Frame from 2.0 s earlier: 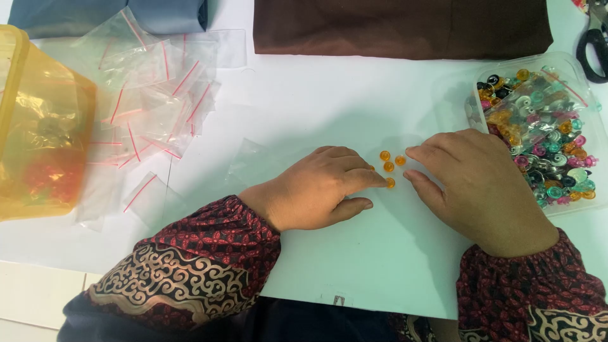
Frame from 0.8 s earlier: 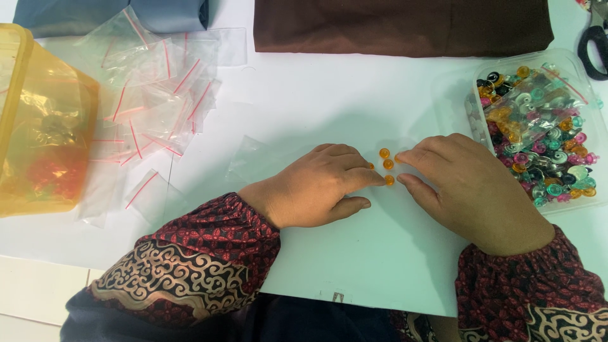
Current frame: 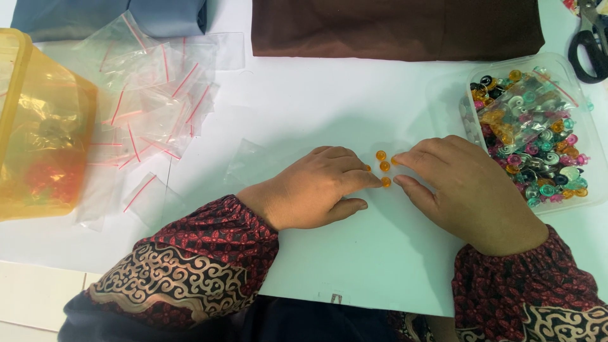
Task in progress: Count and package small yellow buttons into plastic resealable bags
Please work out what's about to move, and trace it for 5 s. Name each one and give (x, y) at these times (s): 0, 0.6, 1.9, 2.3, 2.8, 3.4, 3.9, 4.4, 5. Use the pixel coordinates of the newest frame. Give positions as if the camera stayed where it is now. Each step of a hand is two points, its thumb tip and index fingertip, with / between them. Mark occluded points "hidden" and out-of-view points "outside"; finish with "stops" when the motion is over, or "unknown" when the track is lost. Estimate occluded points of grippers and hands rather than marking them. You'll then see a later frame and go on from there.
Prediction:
left hand: (363, 206)/(379, 184) (363, 206)/(378, 186) (363, 206)/(378, 186) (364, 206)/(378, 187) (362, 209)/(377, 188) (361, 208)/(377, 187) (363, 204)/(367, 189) (355, 194)/(368, 169) (358, 194)/(365, 171)
right hand: (400, 180)/(398, 164) (401, 180)/(397, 163) (401, 186)/(396, 167) (397, 189)/(391, 169) (396, 190)/(391, 173) (399, 187)/(391, 173) (392, 215)/(385, 180) (383, 186)/(377, 170) (381, 183)/(376, 174)

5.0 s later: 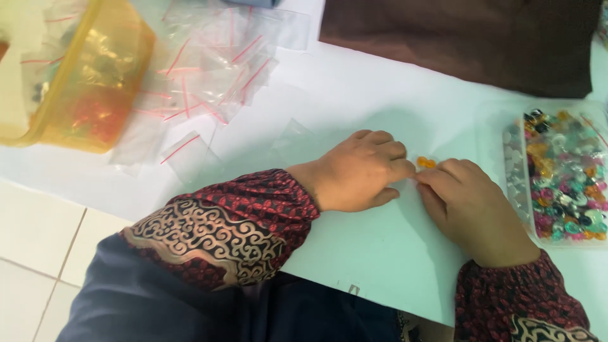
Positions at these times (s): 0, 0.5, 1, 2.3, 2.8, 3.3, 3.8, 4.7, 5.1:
small clear zip bag with red seal: (292, 143) (292, 143) (292, 143) hidden hidden (433, 170) (435, 185) (423, 196) (417, 201)
left hand: (394, 195)/(407, 174) (399, 181)/(405, 164) (438, 286)/(459, 288) (408, 172)/(436, 186) (418, 181)/(405, 188) (416, 172)/(408, 171) (414, 182)/(426, 176) (415, 186)/(408, 184) (396, 212)/(416, 197)
right hand: (421, 188)/(416, 179) (420, 184)/(432, 199) (345, 159)/(344, 139) (427, 159)/(422, 142) (448, 157)/(426, 139) (448, 186)/(459, 160) (436, 176)/(442, 179) (435, 188)/(433, 186) (427, 196)/(424, 195)

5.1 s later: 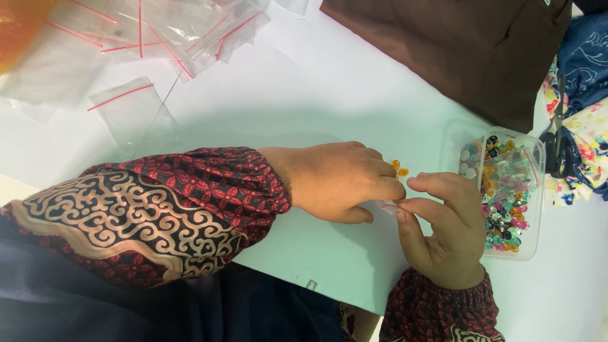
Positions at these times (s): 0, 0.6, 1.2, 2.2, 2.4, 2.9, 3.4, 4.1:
small clear zip bag with red seal: (388, 206) (384, 208) (378, 208) (368, 213) (368, 213) (370, 198) (390, 187) (386, 187)
left hand: (366, 214)/(389, 202) (372, 215)/(381, 206) (368, 226)/(368, 212) (359, 208)/(350, 215) (359, 207)/(353, 215) (365, 193)/(354, 188) (376, 180)/(366, 181) (368, 180)/(383, 172)
right hand: (407, 207)/(404, 204) (401, 209)/(400, 206) (392, 206)/(390, 204) (377, 209)/(380, 199) (377, 209)/(381, 197) (437, 184)/(432, 175) (389, 199)/(385, 182) (397, 198)/(391, 190)

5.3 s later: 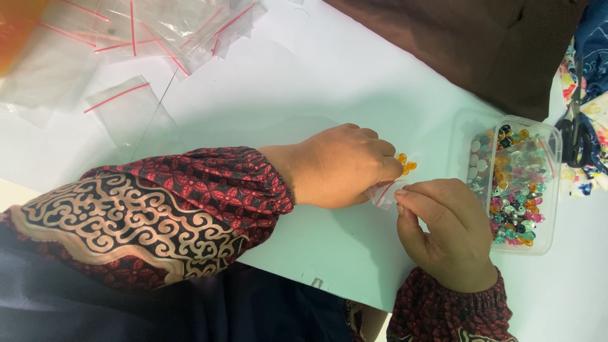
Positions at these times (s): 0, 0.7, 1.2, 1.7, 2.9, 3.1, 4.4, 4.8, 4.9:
small clear zip bag with red seal: (383, 193) (382, 194) (381, 196) (378, 198) (370, 205) stops
small yellow button: hidden (394, 193) (390, 191) (386, 194) (378, 199) stops
left hand: (373, 185)/(376, 180) (373, 187)/(377, 179) (368, 189)/(377, 182) (371, 193)/(378, 186) (364, 189)/(363, 196) stops
right hand: (408, 200)/(401, 197) (407, 202)/(397, 196) (400, 197)/(395, 191) (394, 195)/(393, 189) (383, 203)/(383, 196) (383, 203)/(383, 196) (383, 203)/(381, 197) stops

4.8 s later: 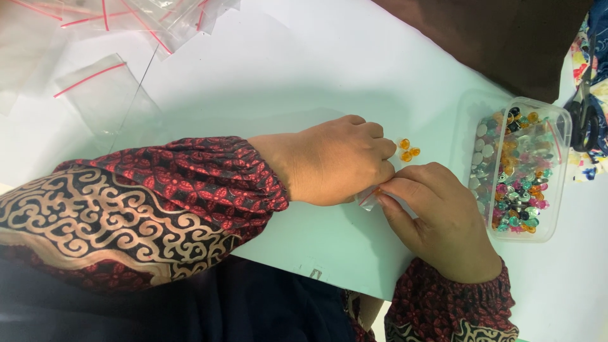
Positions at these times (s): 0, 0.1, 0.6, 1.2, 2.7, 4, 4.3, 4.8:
small clear zip bag with red seal: (368, 198) (368, 198) (364, 202) (365, 200) (408, 148) (430, 166) (443, 160) (421, 167)
small yellow button: (377, 192) (378, 191) (374, 193) (379, 192) (419, 171) (419, 171) (419, 171) hidden
left hand: (365, 179)/(365, 184) (366, 179)/(366, 183) (364, 183)/(361, 183) (366, 187)/(363, 184) (371, 160)/(401, 128) (386, 153)/(376, 155) (394, 157)/(379, 155) (407, 165)/(414, 152)
right hand: (383, 195)/(381, 188) (382, 194)/(378, 189) (371, 201)/(367, 191) (370, 200)/(372, 191) (436, 152)/(432, 148) (434, 176)/(459, 164) (425, 166)/(424, 168) (402, 173)/(400, 160)

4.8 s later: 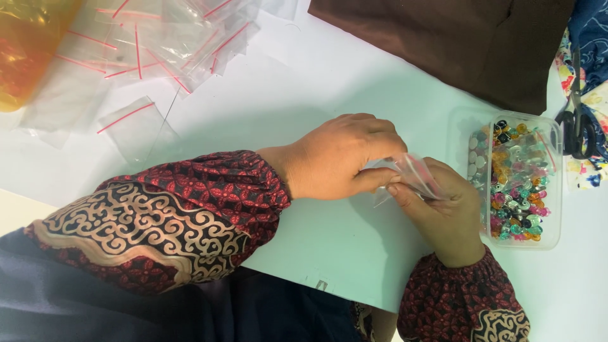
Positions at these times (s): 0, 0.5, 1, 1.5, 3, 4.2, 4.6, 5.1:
small clear zip bag with red seal: (410, 179) (403, 165) (398, 171) (406, 180) (401, 192) (396, 194) (399, 192) (412, 184)
left hand: (396, 176)/(402, 164) (391, 162)/(414, 127) (392, 179)/(425, 131) (401, 185)/(443, 141) (403, 190)/(431, 155) (391, 190)/(410, 165) (398, 187)/(419, 164) (406, 192)/(405, 175)
right hand: (395, 186)/(393, 174) (418, 174)/(415, 177) (410, 182)/(393, 175) (408, 185)/(412, 190) (402, 189)/(406, 196) (395, 193)/(403, 196) (397, 192)/(406, 197) (413, 180)/(414, 179)

